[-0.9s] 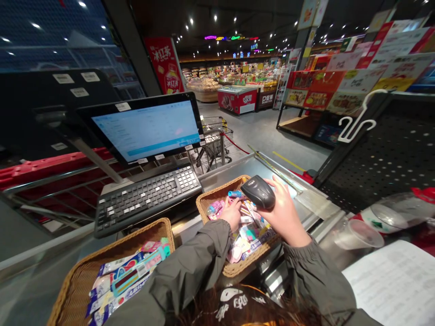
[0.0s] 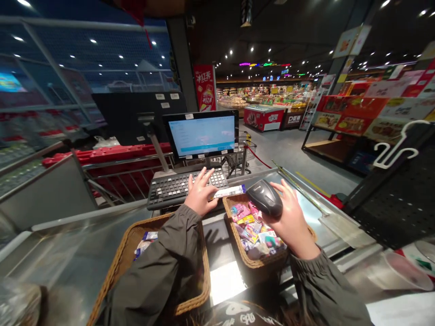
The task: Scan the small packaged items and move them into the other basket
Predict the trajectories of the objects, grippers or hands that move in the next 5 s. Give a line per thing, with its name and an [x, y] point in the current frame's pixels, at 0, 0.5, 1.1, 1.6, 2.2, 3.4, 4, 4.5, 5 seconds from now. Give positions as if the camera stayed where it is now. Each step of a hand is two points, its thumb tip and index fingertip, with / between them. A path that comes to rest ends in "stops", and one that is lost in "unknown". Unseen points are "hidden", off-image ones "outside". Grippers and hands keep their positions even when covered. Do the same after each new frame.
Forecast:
black handheld barcode scanner: [264, 198] [226, 209] [215, 215] [209, 216] [195, 218] [200, 217] [267, 205] [291, 198] [289, 193]
white and blue candy stick pack: [229, 191] [201, 182] [193, 184] [189, 190] [175, 209] [174, 233] [156, 239] stops
left hand: [215, 198]/[217, 194] [178, 196]/[181, 191] [166, 199]/[169, 195] [163, 204]/[165, 200] [148, 224]/[152, 219] [160, 232]/[162, 223] [241, 226]/[242, 217] [261, 220]/[263, 212] [266, 221]/[268, 214]
right hand: [264, 211]/[264, 197] [234, 222]/[227, 209] [222, 229]/[214, 212] [216, 229]/[208, 212] [203, 232]/[194, 217] [206, 230]/[199, 215] [267, 217]/[269, 198] [288, 207]/[292, 194] [286, 202]/[289, 191]

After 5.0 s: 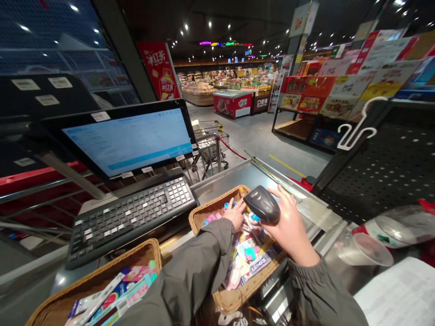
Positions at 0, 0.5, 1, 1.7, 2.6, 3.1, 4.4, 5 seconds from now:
black handheld barcode scanner: [262, 205] [262, 208] [240, 230] [172, 273] [139, 304] [130, 314] [149, 315] [262, 240]
red and yellow candy stick pack: [243, 223] [232, 225] [193, 216] [114, 240] [91, 257] [80, 285] hidden hidden
left hand: [244, 229]/[245, 220] [226, 226]/[227, 218] [181, 225]/[177, 216] [91, 259]/[82, 243] [66, 279]/[57, 262] [55, 313]/[46, 295] outside/[122, 325] [230, 261]/[232, 241]
right hand: [260, 218]/[261, 203] [261, 222]/[263, 204] [244, 246]/[238, 225] [182, 293]/[170, 272] [153, 322]/[136, 297] outside/[128, 305] outside/[146, 306] [263, 257]/[265, 230]

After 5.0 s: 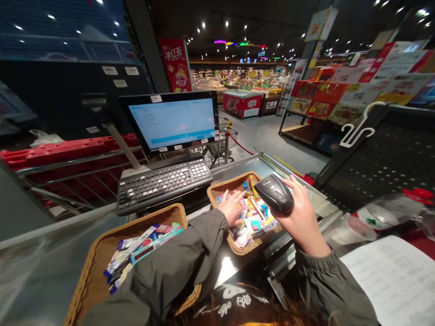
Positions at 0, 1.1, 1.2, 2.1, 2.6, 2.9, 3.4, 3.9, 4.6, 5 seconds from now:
black handheld barcode scanner: [274, 194] [275, 185] [274, 187] [216, 200] [193, 217] [187, 221] [183, 224] [182, 223] [173, 227] [197, 217]
flat white and red packet: hidden hidden hidden [188, 188] [169, 197] [164, 201] [159, 203] [151, 215] [160, 235] [163, 231]
right hand: [273, 206]/[276, 187] [275, 196]/[276, 181] [274, 196]/[275, 183] [219, 213]/[217, 199] [201, 230]/[192, 213] [198, 234]/[189, 217] [192, 237]/[181, 219] [191, 236]/[181, 219] [183, 240]/[175, 226] [205, 230]/[197, 214]

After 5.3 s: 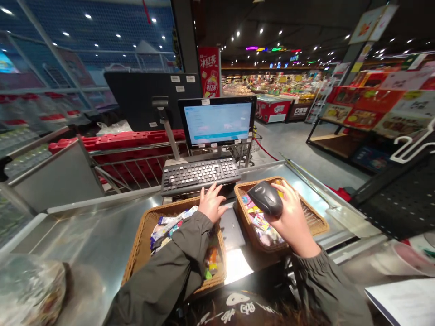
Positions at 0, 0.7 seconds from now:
black handheld barcode scanner: [266, 198] [299, 189]
left hand: [226, 208]/[226, 203] [252, 210]/[257, 206]
right hand: [266, 211]/[266, 195] [299, 200]/[299, 184]

